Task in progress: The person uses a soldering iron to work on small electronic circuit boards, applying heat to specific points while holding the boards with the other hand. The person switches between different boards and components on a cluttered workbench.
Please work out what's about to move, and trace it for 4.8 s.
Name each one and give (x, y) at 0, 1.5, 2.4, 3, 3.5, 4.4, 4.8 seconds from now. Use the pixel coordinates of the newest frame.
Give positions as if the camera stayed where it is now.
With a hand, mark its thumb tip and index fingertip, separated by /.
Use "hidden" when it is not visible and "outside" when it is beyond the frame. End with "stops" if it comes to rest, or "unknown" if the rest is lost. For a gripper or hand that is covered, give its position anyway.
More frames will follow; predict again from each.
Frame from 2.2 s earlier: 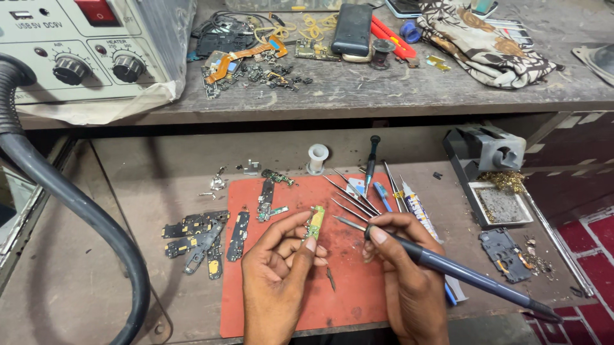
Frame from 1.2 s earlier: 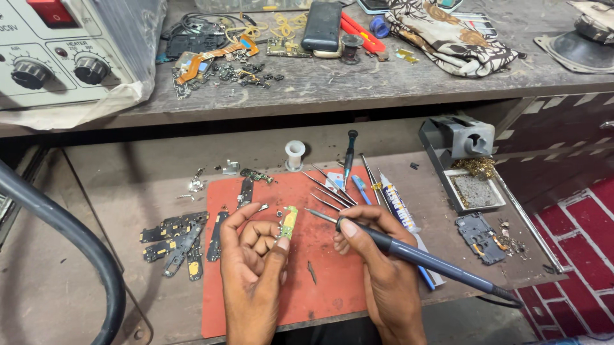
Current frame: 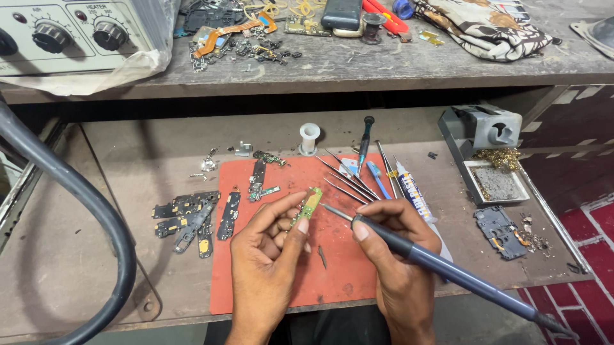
blue and black soldering iron: (432, 262) (419, 274) (414, 274) (413, 272) stops
left hand: (306, 225)/(303, 195) (299, 221)/(294, 206) (302, 225)/(296, 213) stops
right hand: (359, 228)/(362, 214) (356, 242)/(369, 229) (352, 241)/(369, 230) stops

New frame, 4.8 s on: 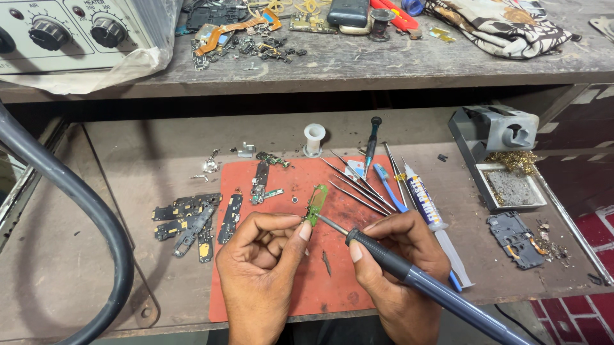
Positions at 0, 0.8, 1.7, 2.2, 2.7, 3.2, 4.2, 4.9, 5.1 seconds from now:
small green circuit board: (316, 205) (315, 205) (316, 206) (315, 206) (315, 206) (315, 206) (316, 219) (313, 228) (311, 227)
left hand: (304, 231)/(298, 222) (304, 231)/(297, 222) (304, 231)/(297, 222) (304, 231)/(297, 223) (303, 232)/(296, 223) (303, 232)/(296, 221) (298, 229)/(294, 202) (299, 230)/(296, 209) (296, 230)/(289, 213)

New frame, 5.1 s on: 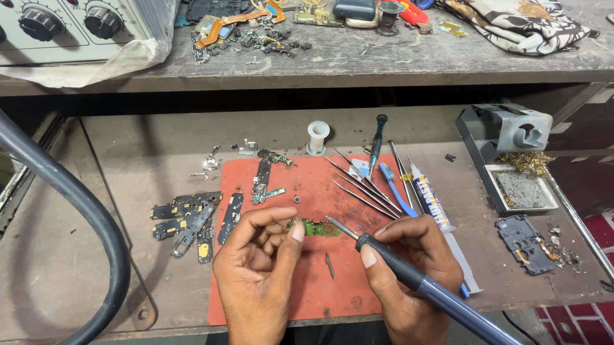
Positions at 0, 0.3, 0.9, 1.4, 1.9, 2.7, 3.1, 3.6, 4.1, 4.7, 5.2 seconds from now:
right hand: (370, 252)/(384, 239) (376, 252)/(386, 240) (366, 255)/(380, 245) (359, 261)/(373, 248) stops

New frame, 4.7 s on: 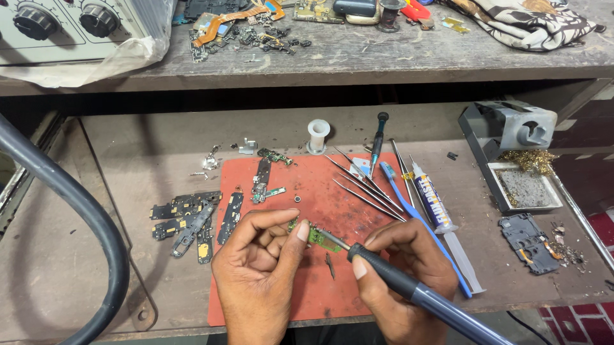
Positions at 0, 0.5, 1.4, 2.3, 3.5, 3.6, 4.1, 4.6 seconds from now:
small green circuit board: (317, 237) (316, 236) (315, 235) (316, 235) (326, 244) stops
blue and black soldering iron: (426, 297) (430, 299) (428, 299) (430, 297) (444, 276) (453, 278) (450, 281) (448, 283)
left hand: (303, 232)/(294, 214) (302, 232)/(293, 215) (302, 230)/(291, 215) (302, 231)/(292, 216) (313, 235)/(305, 217) (311, 234)/(304, 216) (317, 236)/(315, 218) (322, 242)/(325, 215)
right hand: (362, 261)/(375, 249) (364, 263)/(377, 250) (364, 262)/(377, 251) (365, 259)/(379, 246) (404, 228)/(423, 217) (413, 227)/(432, 215) (406, 228)/(427, 214) (401, 232)/(421, 217)

